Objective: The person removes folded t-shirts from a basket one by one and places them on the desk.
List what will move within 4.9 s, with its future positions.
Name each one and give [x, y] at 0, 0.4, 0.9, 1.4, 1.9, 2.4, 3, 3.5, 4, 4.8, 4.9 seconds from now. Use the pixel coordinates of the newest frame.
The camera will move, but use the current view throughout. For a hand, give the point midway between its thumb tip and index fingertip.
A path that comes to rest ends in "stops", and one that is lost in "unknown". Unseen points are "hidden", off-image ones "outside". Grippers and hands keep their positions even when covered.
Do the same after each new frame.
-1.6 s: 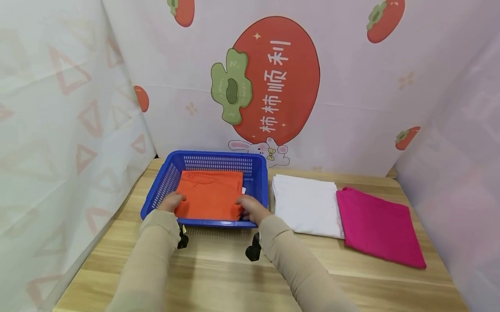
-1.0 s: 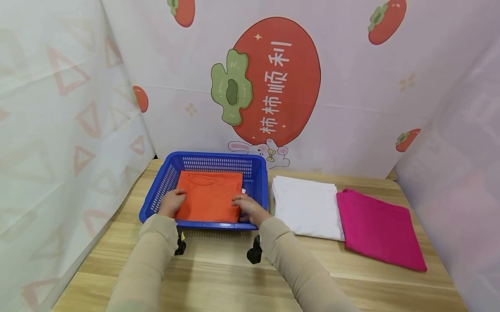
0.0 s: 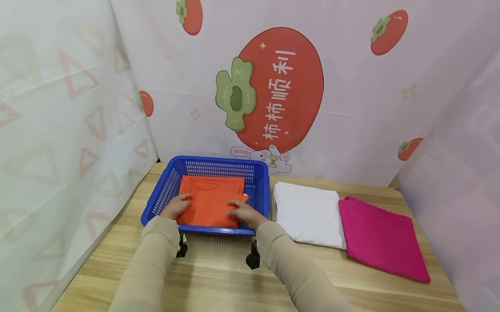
folded orange t-shirt: [211, 202] [211, 201] [211, 197] [210, 191] [209, 193] [215, 195] [232, 207] [251, 222] [271, 241] [300, 271] [301, 273]
left hand: [191, 201] [186, 200] [185, 194] [185, 188] [182, 189] [186, 190] [203, 204] [221, 220] [241, 235] [274, 266] [277, 268]
right hand: [226, 209] [228, 208] [230, 203] [232, 199] [231, 199] [240, 201] [262, 216] [280, 235] [300, 256] [326, 288] [328, 290]

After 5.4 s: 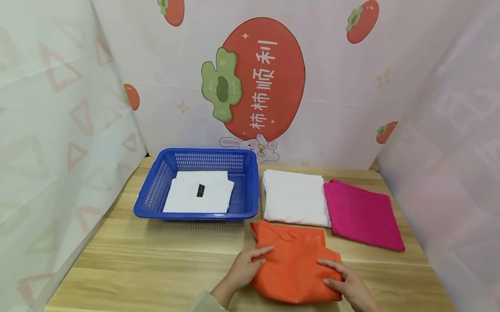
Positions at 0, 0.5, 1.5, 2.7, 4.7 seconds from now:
left hand: [270, 256] [265, 261] [260, 268] [236, 241] [177, 198]
right hand: [320, 272] [321, 276] [321, 281] [300, 233] [225, 201]

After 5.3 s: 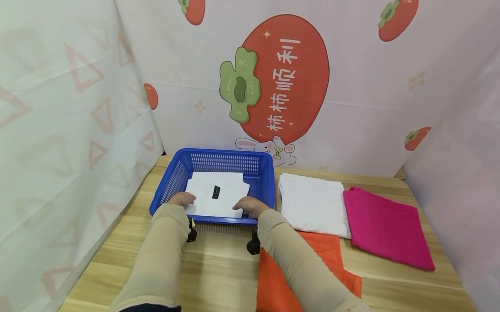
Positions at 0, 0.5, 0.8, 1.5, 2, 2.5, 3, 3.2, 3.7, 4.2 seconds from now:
folded white t-shirt with black label: [216, 193] [216, 193] [217, 194] [218, 190] [223, 180] [234, 184] [257, 201] [267, 208] [290, 227] hidden
left hand: [193, 202] [192, 200] [195, 198] [198, 185] [201, 174] [210, 178] [232, 195] [242, 202] [265, 220] unknown
right hand: [234, 209] [238, 203] [237, 200] [239, 194] [247, 182] [262, 183] [286, 200] [296, 209] [322, 232] unknown

